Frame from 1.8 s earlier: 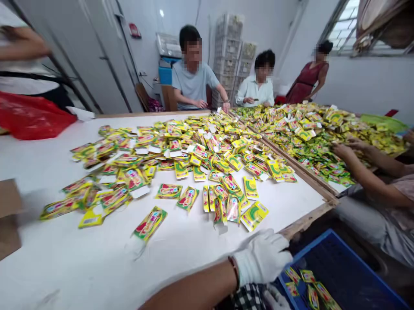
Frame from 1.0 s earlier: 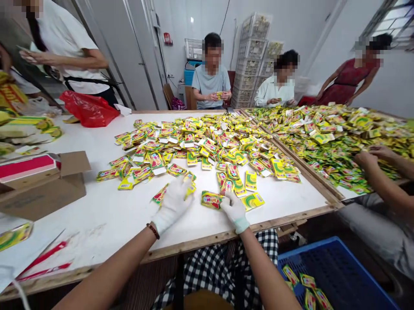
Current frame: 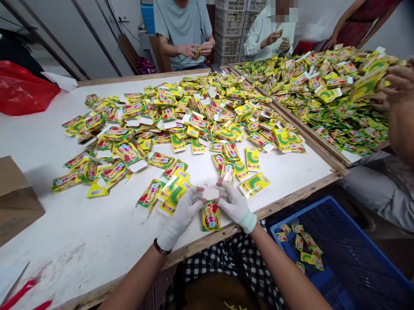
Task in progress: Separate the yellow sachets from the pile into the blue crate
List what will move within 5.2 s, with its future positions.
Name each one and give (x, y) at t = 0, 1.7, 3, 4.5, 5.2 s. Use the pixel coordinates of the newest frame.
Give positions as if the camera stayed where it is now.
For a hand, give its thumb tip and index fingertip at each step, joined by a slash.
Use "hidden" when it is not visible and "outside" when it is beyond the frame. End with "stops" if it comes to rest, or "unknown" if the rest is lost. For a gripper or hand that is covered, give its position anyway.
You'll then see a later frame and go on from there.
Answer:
yellow sachet: (176, 198) (198, 208) (204, 219) hidden hidden
yellow sachet: (172, 185) (172, 185) (172, 185) (194, 207) (208, 218)
left hand: (206, 200)/(205, 191) (181, 213)/(177, 207) (197, 208)/(196, 202) (178, 205)/(189, 212) (199, 214)/(200, 209)
right hand: (217, 200)/(214, 191) (197, 216)/(192, 206) (208, 205)/(206, 199) (199, 212)/(190, 199) (212, 211)/(209, 203)

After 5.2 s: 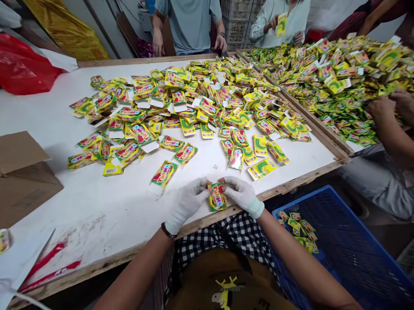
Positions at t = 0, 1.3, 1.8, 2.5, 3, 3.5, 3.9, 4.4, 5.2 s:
yellow sachet: (164, 174) (164, 174) (162, 177) (200, 193) (206, 202) (206, 204) (205, 209) (231, 195) hidden
yellow sachet: (186, 154) (186, 154) (186, 154) (186, 154) (186, 154) (186, 154) (186, 154) (186, 154) (204, 188)
left hand: (211, 190)/(212, 186) (215, 201)/(219, 198) (169, 188)/(160, 171) (195, 194)/(190, 186) (202, 195)/(203, 189) (198, 191)/(199, 191) (193, 205)/(199, 205) (192, 176)/(182, 161) (195, 189)/(186, 180)
right hand: (223, 188)/(220, 181) (223, 193)/(220, 191) unknown

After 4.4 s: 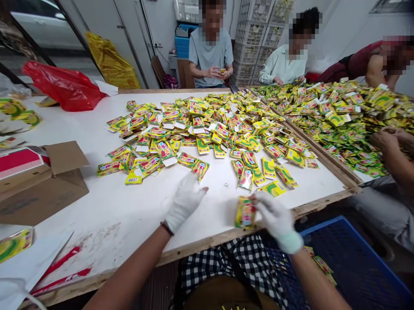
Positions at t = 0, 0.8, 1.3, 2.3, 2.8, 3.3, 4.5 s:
yellow sachet: (201, 170) (215, 205) (219, 220) (220, 221) (295, 229) hidden hidden
yellow sachet: (246, 178) (246, 178) (246, 178) (246, 178) (246, 178) (222, 205) (223, 219)
left hand: (207, 190)/(199, 176) (210, 203)/(202, 194) (214, 209)/(215, 205) (213, 217)/(218, 210) (236, 189)/(233, 179) (226, 194)/(227, 192) (220, 207)/(219, 207)
right hand: (261, 205)/(255, 201) (220, 205)/(217, 195) (227, 209)/(224, 206) (231, 211)/(225, 212) (295, 215)/(289, 212) (232, 201)/(229, 189) (229, 203)/(225, 205)

